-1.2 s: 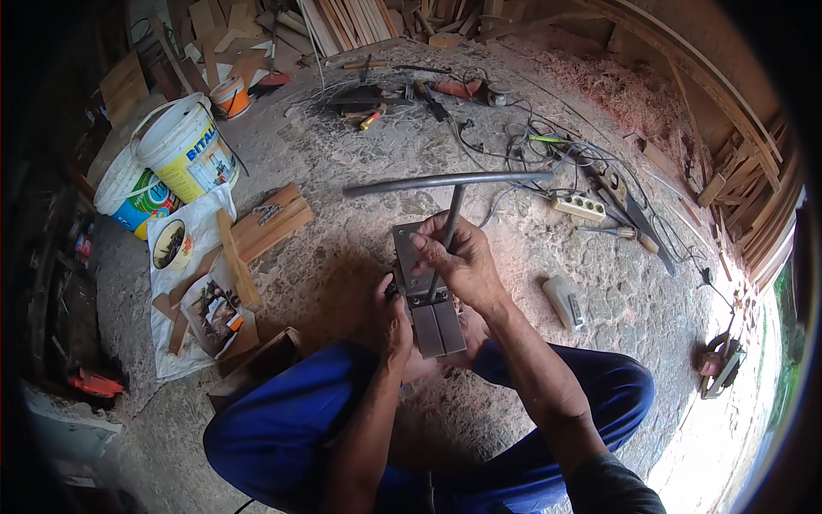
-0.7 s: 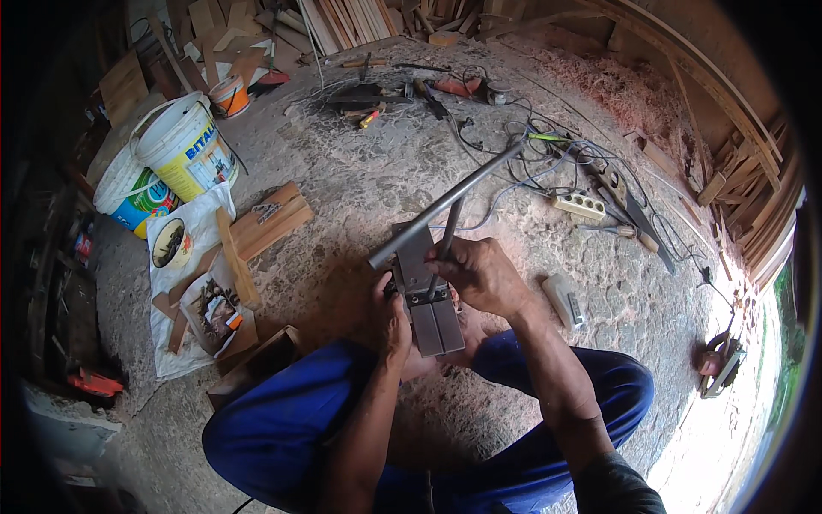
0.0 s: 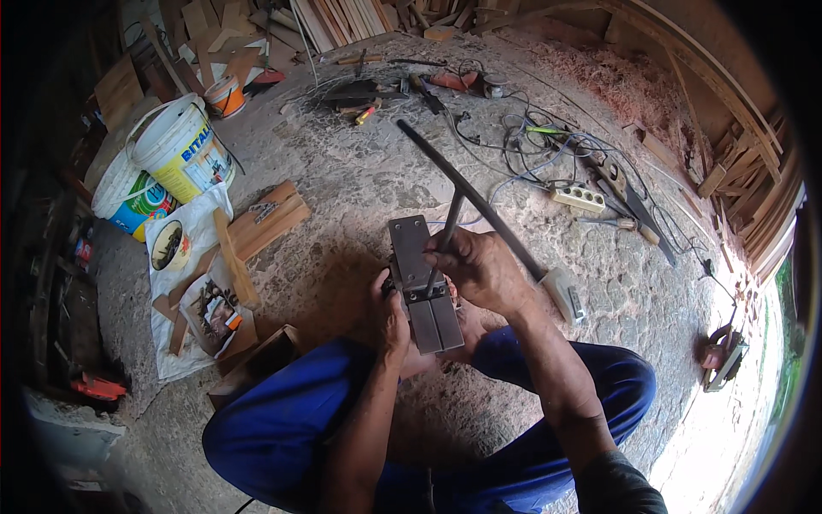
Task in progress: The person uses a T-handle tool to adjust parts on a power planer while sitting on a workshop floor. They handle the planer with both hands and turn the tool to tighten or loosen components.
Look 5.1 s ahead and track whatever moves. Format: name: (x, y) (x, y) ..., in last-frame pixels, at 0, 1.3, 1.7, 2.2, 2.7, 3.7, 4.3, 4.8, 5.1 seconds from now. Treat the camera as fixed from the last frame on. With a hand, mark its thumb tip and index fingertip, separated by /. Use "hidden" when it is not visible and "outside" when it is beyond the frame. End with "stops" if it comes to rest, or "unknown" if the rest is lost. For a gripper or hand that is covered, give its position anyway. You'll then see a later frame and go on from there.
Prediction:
metal T-handle wrench: (456, 207) (448, 218) (454, 221) (460, 219) (468, 202) (451, 194) (457, 201) (444, 186) (439, 210)
right hand: (430, 262)/(440, 248) (435, 260)/(439, 249) (431, 258)/(448, 249) (437, 264)/(437, 253) (433, 257)/(439, 248) (393, 243)/(416, 245) (428, 247)/(424, 238) (408, 239)/(412, 236) (411, 255)/(424, 246)

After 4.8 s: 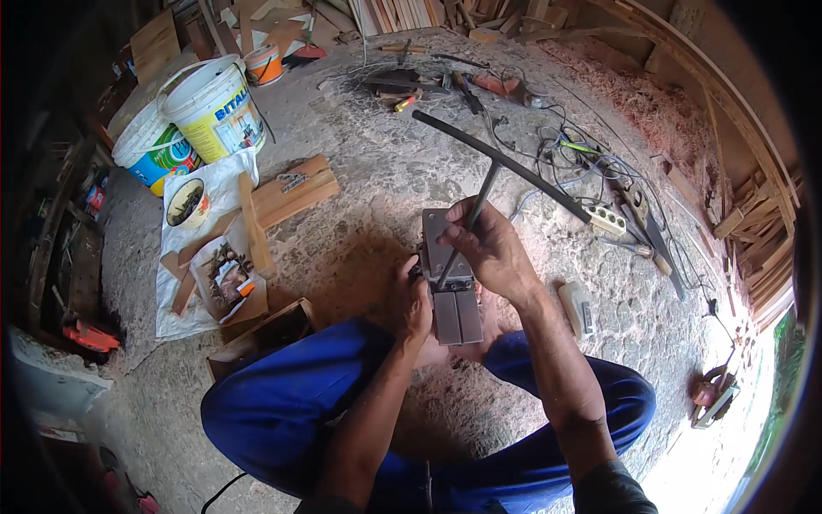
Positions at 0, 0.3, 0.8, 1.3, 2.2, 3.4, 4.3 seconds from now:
metal T-handle wrench: (488, 182) (479, 205) (487, 206) (533, 186) (518, 189) (522, 197) (518, 219)
right hand: (446, 228)/(449, 226) (446, 245)/(458, 238) (453, 253)/(456, 245) (491, 232)/(499, 231) (478, 233)/(493, 239) (489, 239)/(494, 234) (551, 189)/(514, 174)

